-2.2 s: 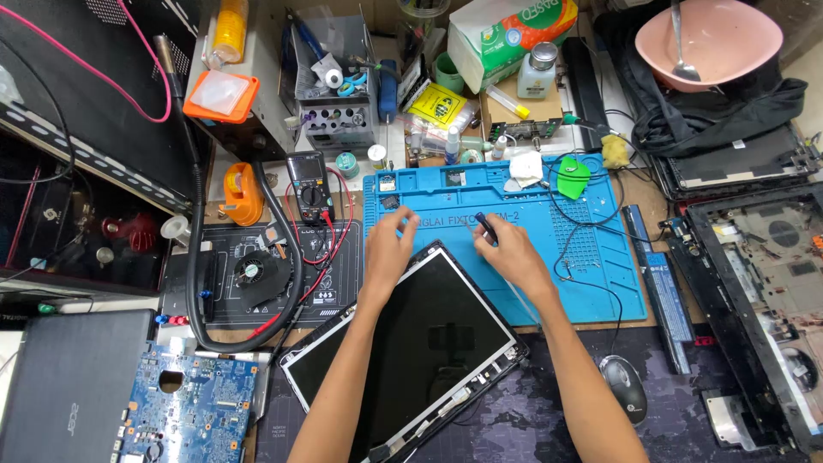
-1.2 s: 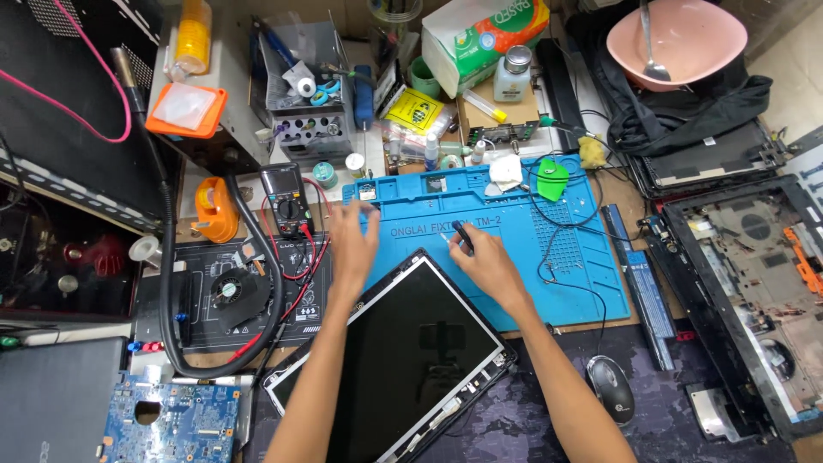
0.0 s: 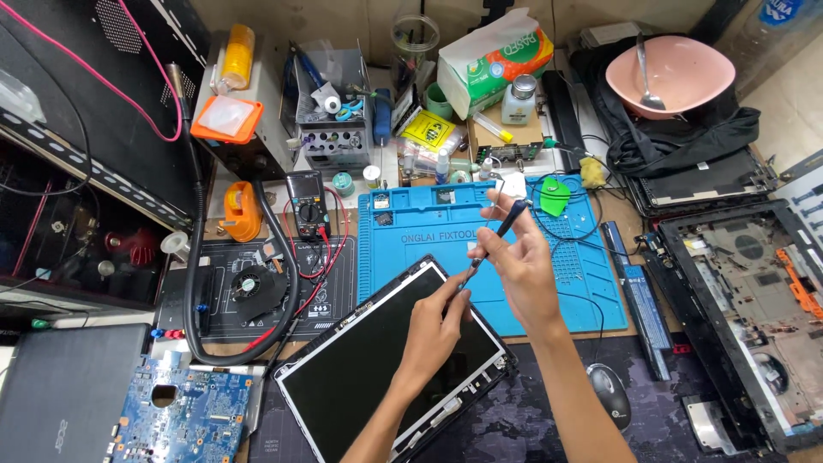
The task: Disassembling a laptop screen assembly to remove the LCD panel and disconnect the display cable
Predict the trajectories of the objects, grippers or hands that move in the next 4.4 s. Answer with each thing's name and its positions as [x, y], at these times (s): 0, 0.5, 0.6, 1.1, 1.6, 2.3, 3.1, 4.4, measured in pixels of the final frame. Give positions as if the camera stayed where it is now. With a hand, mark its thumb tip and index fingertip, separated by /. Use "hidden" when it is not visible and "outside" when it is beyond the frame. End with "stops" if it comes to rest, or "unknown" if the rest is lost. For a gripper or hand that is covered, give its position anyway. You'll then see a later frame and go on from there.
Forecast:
dark precision screwdriver: [496, 235] [483, 232] [482, 233] [478, 229] [495, 234] [491, 256] [500, 274] [500, 274]
thin adhesive strip: hidden hidden hidden hidden hidden [432, 255] [434, 259] [574, 229]
left hand: [466, 292]/[478, 270] [458, 283]/[464, 256] [459, 284]/[465, 255] [462, 289]/[470, 265] [412, 268]/[418, 242] [428, 280]/[439, 264] [389, 270]/[399, 270] [440, 250]/[441, 232]
right hand: [482, 231]/[487, 193] [483, 227]/[471, 223] [481, 228]/[469, 224] [475, 233]/[462, 234] [490, 235]/[490, 225] [480, 257]/[488, 241] [472, 255]/[463, 247] [571, 274]/[573, 270]

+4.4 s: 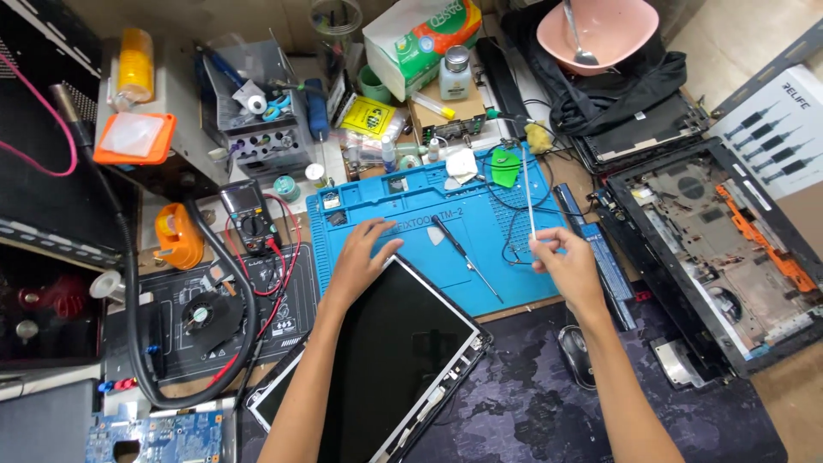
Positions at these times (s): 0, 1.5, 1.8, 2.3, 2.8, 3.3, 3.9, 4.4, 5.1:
laptop screen assembly: [379, 360] [379, 360] [379, 360] [379, 360] [377, 373] [377, 371] [375, 372] [386, 365] [392, 343]
dark precision screwdriver: [464, 256] [464, 256] [464, 256] [464, 256] [464, 256] [464, 256] [464, 256] [461, 251] [476, 229]
thin adhesive strip: [529, 199] [509, 131] hidden hidden hidden hidden hidden hidden hidden
left hand: [399, 243]/[397, 224] [395, 239]/[400, 226] [394, 238]/[399, 226] [389, 244]/[392, 230] [341, 291]/[337, 272] [346, 312]/[338, 299] [347, 304]/[349, 304] [358, 291]/[368, 283] [388, 273]/[401, 270]
right hand: [532, 245]/[534, 239] [523, 135]/[515, 132] [510, 134]/[525, 129] [454, 258]/[454, 232] [427, 313]/[424, 287] [427, 318]/[427, 289] [429, 310]/[435, 282] [470, 268]/[475, 263] [490, 249]/[486, 253]

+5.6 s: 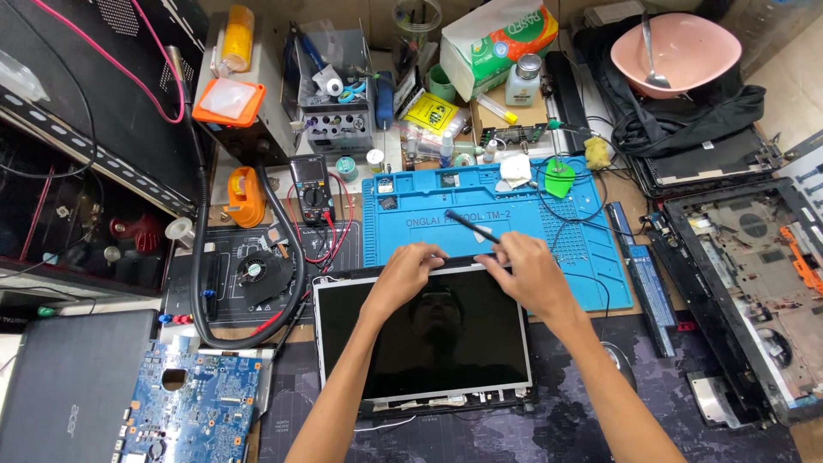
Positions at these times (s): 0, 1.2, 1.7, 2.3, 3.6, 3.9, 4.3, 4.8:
laptop screen assembly: [423, 334] [442, 317] [440, 307] [457, 305] stops
dark precision screwdriver: [481, 231] [496, 224] [530, 264] [528, 282] [431, 259] [467, 271] stops
left hand: [438, 260]/[447, 263] [346, 299]/[325, 319] [383, 224]/[371, 229] [439, 215]/[431, 208] [429, 268]/[440, 275] [448, 286]/[454, 293] [442, 287]/[453, 290] [439, 283]/[447, 287]
right hand: [483, 262]/[503, 266] [481, 275]/[517, 269] [505, 312]/[539, 321] [509, 321]/[539, 331] [446, 287]/[441, 283] [462, 270]/[459, 270] [470, 266]/[465, 262] [474, 260]/[468, 255]

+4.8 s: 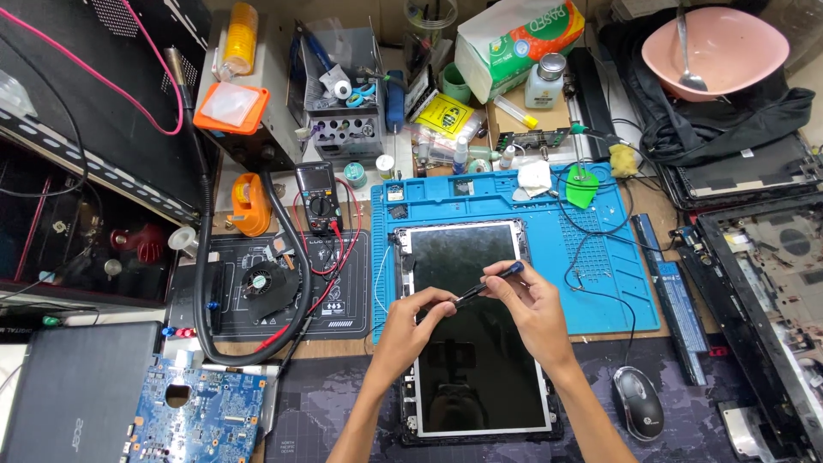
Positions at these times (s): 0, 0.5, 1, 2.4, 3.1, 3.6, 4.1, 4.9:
dark precision screwdriver: [486, 284] [487, 286] [487, 284] [463, 230] [415, 182] [382, 160] [310, 146] hidden
left hand: [452, 303]/[460, 307] [452, 305]/[460, 305] [447, 302]/[456, 305] [376, 250]/[385, 240] stops
right hand: [490, 280]/[484, 274] [493, 281]/[486, 274] [491, 285]/[486, 277] [466, 235]/[464, 223] [419, 186]/[411, 174] [386, 165]/[381, 153] [315, 152]/[302, 143] [302, 148]/[292, 149]

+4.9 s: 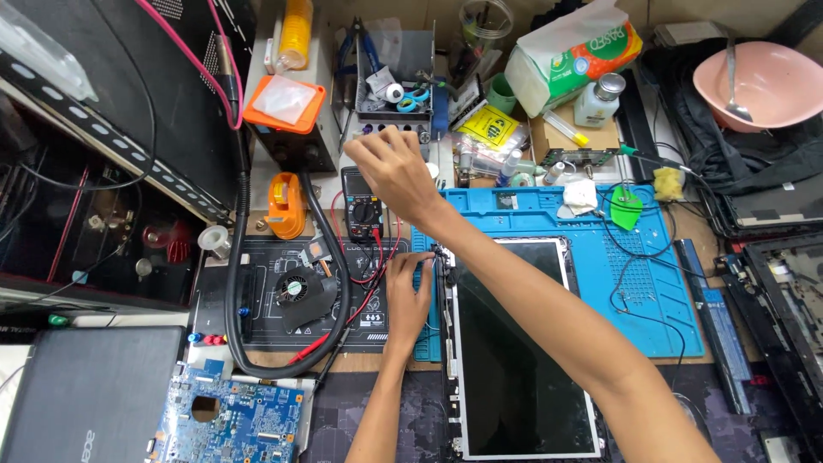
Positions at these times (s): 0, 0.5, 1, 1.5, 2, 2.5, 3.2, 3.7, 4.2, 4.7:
laptop screen assembly: [517, 343] [517, 343] [517, 343] [517, 343] [511, 341] [517, 335] [527, 314] [527, 323] [534, 317] [519, 319]
left hand: [425, 261]/[435, 256] [425, 259]/[435, 256] [428, 261]/[438, 256] [448, 301]/[433, 287] [446, 299]/[435, 285] [434, 297]/[437, 295] [447, 308]/[450, 306] [416, 260]/[441, 248] [394, 288]/[398, 312] [397, 301]/[393, 307]
right hand: [359, 153]/[351, 153] [376, 182]/[371, 179] [528, 287]/[526, 268] [573, 344]/[592, 319] [571, 330]/[581, 320] [583, 337]/[585, 313] [613, 324]/[610, 299] [607, 328]/[602, 305] [609, 323]/[607, 305] [582, 316]/[581, 299]

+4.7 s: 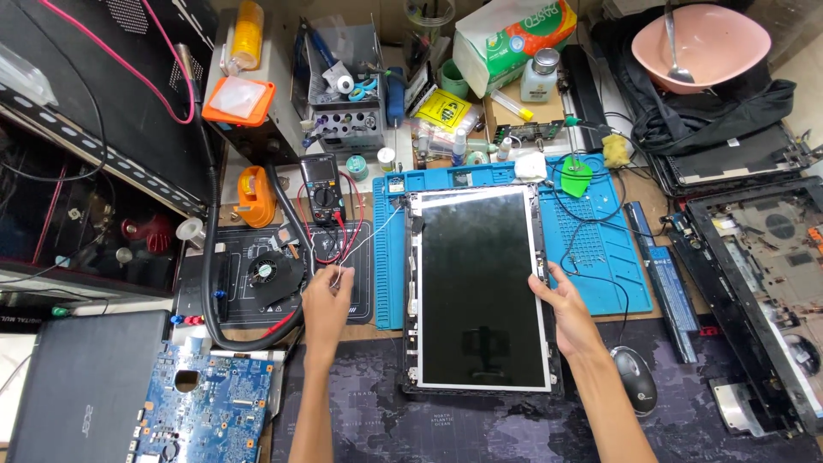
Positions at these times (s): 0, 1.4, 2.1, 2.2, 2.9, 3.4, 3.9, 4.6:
left hand: [354, 274]/[353, 281] [417, 278]/[411, 264] [418, 279]/[420, 262] [418, 279]/[421, 262] [418, 278]/[417, 264] [401, 274]/[409, 258] [405, 304]/[411, 296] [409, 308]/[402, 283]
right hand: [534, 280]/[534, 265] [528, 275]/[543, 254] [537, 274]/[528, 251] [534, 274]/[527, 249] [523, 250]/[523, 237] [527, 249]/[523, 234] [510, 264]/[520, 241] [526, 264]/[539, 243]

